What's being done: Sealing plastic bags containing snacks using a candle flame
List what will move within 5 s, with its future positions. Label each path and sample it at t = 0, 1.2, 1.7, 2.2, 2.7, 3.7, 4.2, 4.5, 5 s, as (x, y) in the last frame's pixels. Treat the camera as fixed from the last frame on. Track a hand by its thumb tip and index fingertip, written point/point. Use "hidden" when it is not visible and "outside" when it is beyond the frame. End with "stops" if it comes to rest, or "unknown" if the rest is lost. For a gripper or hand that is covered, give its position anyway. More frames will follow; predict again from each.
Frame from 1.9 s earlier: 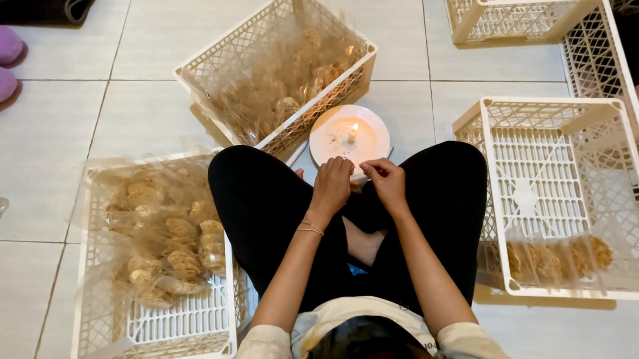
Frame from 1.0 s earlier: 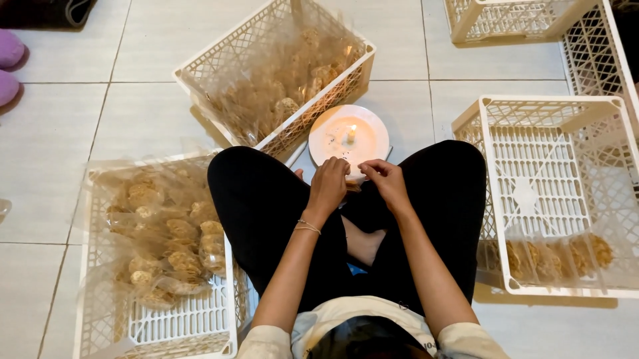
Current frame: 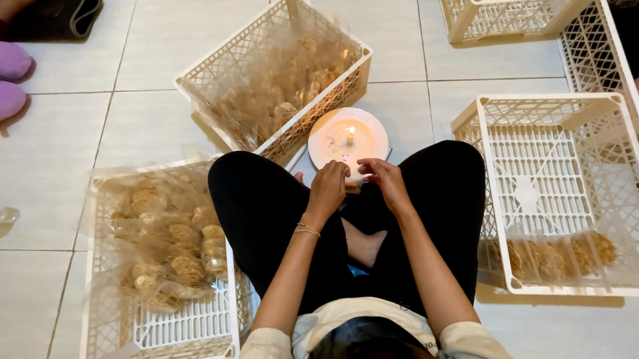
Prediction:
left hand: (347, 168)/(348, 176) (343, 167)/(342, 169) (335, 164)/(338, 167) (332, 161)/(333, 158) (338, 164)/(333, 161) (329, 161)/(325, 167) (364, 165)/(361, 160) (365, 167)/(360, 166) (352, 164)/(346, 168)
right hand: (372, 160)/(360, 160) (368, 160)/(365, 160) (371, 158)/(369, 158) (374, 158)/(372, 157) (374, 157)/(372, 157) (373, 160)/(370, 159) stops

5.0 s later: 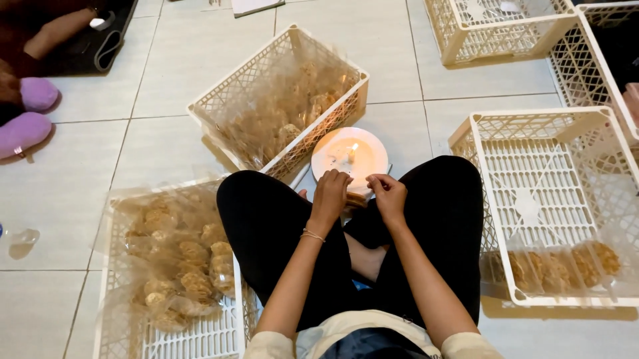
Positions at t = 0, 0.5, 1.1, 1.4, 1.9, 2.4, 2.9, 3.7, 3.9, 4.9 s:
left hand: (353, 177)/(348, 181) (337, 174)/(335, 178) (333, 171)/(334, 175) (329, 169)/(331, 177) (358, 177)/(356, 180) (355, 179)/(354, 191) (350, 186)/(350, 191) (353, 180)/(350, 188) (357, 183)/(352, 187) (354, 180)/(358, 183)
right hand: (371, 176)/(368, 176) (375, 173)/(372, 173) (374, 174)/(371, 173) (375, 173)/(372, 173) (368, 177)/(366, 176) (366, 180)/(366, 172) (358, 194)/(357, 183) (359, 193)/(357, 191) (362, 188)/(360, 186) (368, 180)/(365, 177)

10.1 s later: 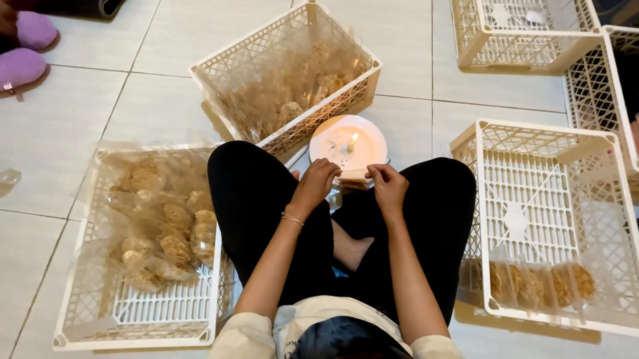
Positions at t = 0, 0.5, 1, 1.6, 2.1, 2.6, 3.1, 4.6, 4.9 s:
left hand: (341, 171)/(339, 175) (336, 166)/(334, 172) (327, 160)/(325, 168) (351, 173)/(351, 175) (345, 170)/(346, 174) (345, 170)/(344, 174) (331, 155)/(331, 156) (332, 154)/(335, 159) (323, 151)/(327, 156)
right hand: (371, 167)/(369, 166) (370, 165)/(369, 165) (363, 167)/(362, 166) (356, 171)/(355, 171) (368, 167)/(364, 162) (352, 175)/(352, 174) (363, 169)/(359, 170) (376, 163)/(371, 165) (362, 158)/(359, 159)

